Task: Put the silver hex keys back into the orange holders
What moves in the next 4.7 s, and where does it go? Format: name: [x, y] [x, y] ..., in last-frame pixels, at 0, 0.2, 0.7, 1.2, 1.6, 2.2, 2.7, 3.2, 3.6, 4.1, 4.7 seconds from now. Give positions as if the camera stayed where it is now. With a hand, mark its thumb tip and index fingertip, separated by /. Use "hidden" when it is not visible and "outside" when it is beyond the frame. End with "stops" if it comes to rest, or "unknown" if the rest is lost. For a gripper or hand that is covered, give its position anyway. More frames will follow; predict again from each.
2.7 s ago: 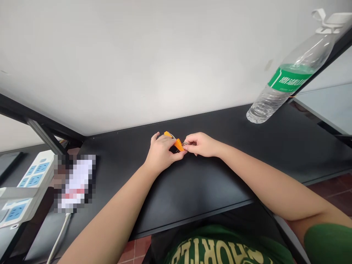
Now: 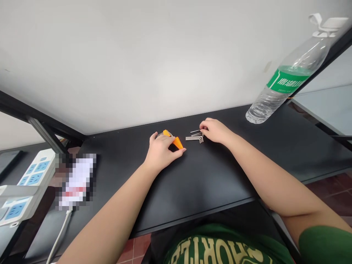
large silver hex key: hidden hidden hidden hidden hidden [194, 141] [187, 141] [185, 137] [184, 137] [184, 138] hidden
long silver hex key: hidden hidden hidden hidden hidden hidden hidden hidden hidden [192, 142] [187, 138]
left hand: [183, 149]/[177, 143] [183, 149]/[178, 143] [183, 150]/[179, 143] [183, 150]/[180, 143] [183, 150]/[180, 143] [182, 149]/[179, 142] [180, 147]/[176, 141] [182, 150]/[178, 143] [186, 154]/[184, 147] [184, 151]/[180, 143] [182, 148]/[178, 143]
right hand: [204, 129]/[202, 132] [205, 130]/[203, 134] [199, 137]/[201, 139] [200, 140]/[200, 141] [198, 141]/[200, 144] [203, 140]/[203, 140] [194, 140]/[194, 142] [194, 134]/[192, 139] [191, 141]/[185, 148] [199, 144]/[201, 145] [196, 138]/[195, 141]

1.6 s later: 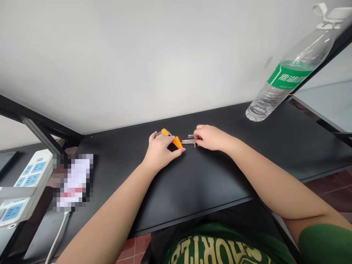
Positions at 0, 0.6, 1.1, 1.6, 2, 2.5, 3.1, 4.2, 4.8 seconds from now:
large silver hex key: hidden [192, 140] [185, 140] [183, 136] [183, 136] [182, 137] hidden hidden hidden
long silver hex key: hidden hidden hidden hidden hidden [191, 141] [185, 137] [184, 137] [183, 140]
right hand: [197, 140]/[199, 143] [201, 139]/[201, 138] [193, 139]/[193, 141] [192, 133]/[190, 138] [190, 140]/[183, 147] [197, 142]/[200, 144] [194, 137]/[194, 140] [193, 135]/[190, 141] [184, 141]/[185, 138]

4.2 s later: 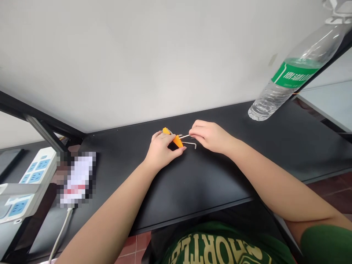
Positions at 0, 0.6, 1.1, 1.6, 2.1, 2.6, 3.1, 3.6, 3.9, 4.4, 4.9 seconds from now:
silver L-shaped hex key: [190, 144] hidden hidden [188, 147] [184, 138] [184, 139] [183, 139] [183, 139] [181, 138] [182, 139] hidden
right hand: [194, 134]/[191, 140] [186, 140]/[187, 138] [187, 141]/[183, 141] [194, 148]/[195, 148] [192, 138]/[189, 142] [195, 138]/[191, 143] [192, 145]/[189, 150] [192, 136]/[195, 136] [204, 132]/[203, 134] [206, 132]/[205, 134] [200, 135]/[197, 135]

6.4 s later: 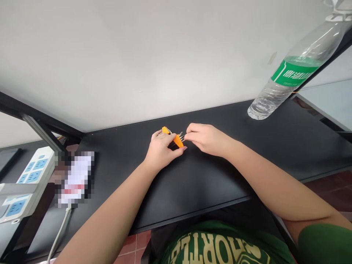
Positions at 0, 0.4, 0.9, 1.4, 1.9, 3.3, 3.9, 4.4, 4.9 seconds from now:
thin silver hex key: hidden hidden [197, 131] [186, 138] [185, 140] [185, 140] [185, 140] [184, 142] [183, 144]
right hand: [192, 139]/[187, 145] [193, 134]/[191, 135] [206, 134]/[206, 135] [196, 138]/[195, 141] [193, 139]/[193, 145] [193, 138]/[190, 144] [193, 138]/[190, 144] [193, 138]/[188, 145] [188, 142]/[186, 147]

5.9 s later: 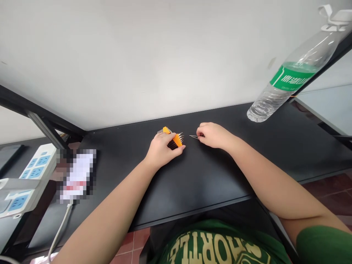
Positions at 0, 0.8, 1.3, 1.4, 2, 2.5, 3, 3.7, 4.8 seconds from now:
small silver hex key: [194, 136] [197, 134] [186, 142] [185, 141] [186, 141] hidden hidden hidden hidden
tiny silver hex key: [195, 138] [195, 138] hidden hidden hidden hidden [196, 141] hidden [187, 145]
left hand: [183, 146]/[176, 145] [183, 146]/[177, 143] [181, 144]/[175, 142] [181, 144]/[175, 141] [182, 145]/[175, 143] [183, 146]/[175, 148] [185, 146]/[179, 144] [184, 147]/[181, 139] [184, 146]/[180, 140]
right hand: [201, 136]/[201, 139] [203, 141]/[204, 141] [194, 141]/[195, 146] [195, 141]/[195, 145] [196, 141]/[196, 146] [189, 144]/[190, 149] [196, 137]/[198, 137] [196, 148]/[195, 149] [189, 144]/[189, 143]

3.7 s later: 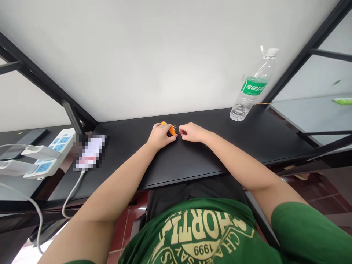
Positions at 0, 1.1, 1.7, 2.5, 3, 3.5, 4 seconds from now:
orange hex key holder: [172, 131] [173, 130] [174, 131] [177, 130] [186, 118] stops
orange hex key holder: [163, 123] [163, 123] [163, 123] [163, 123] [164, 125] [172, 129] [173, 130]
left hand: [176, 136]/[174, 130] [176, 135]/[174, 130] [178, 137]/[176, 130] [178, 135]/[175, 129] [164, 127]/[162, 119] [173, 131]/[175, 121] [174, 134]/[174, 123]
right hand: [185, 136]/[185, 136] [180, 132]/[180, 132] [182, 136]/[182, 141] [180, 133]/[174, 128] [188, 124]/[183, 116] [174, 128]/[171, 127] [172, 127]/[178, 131]

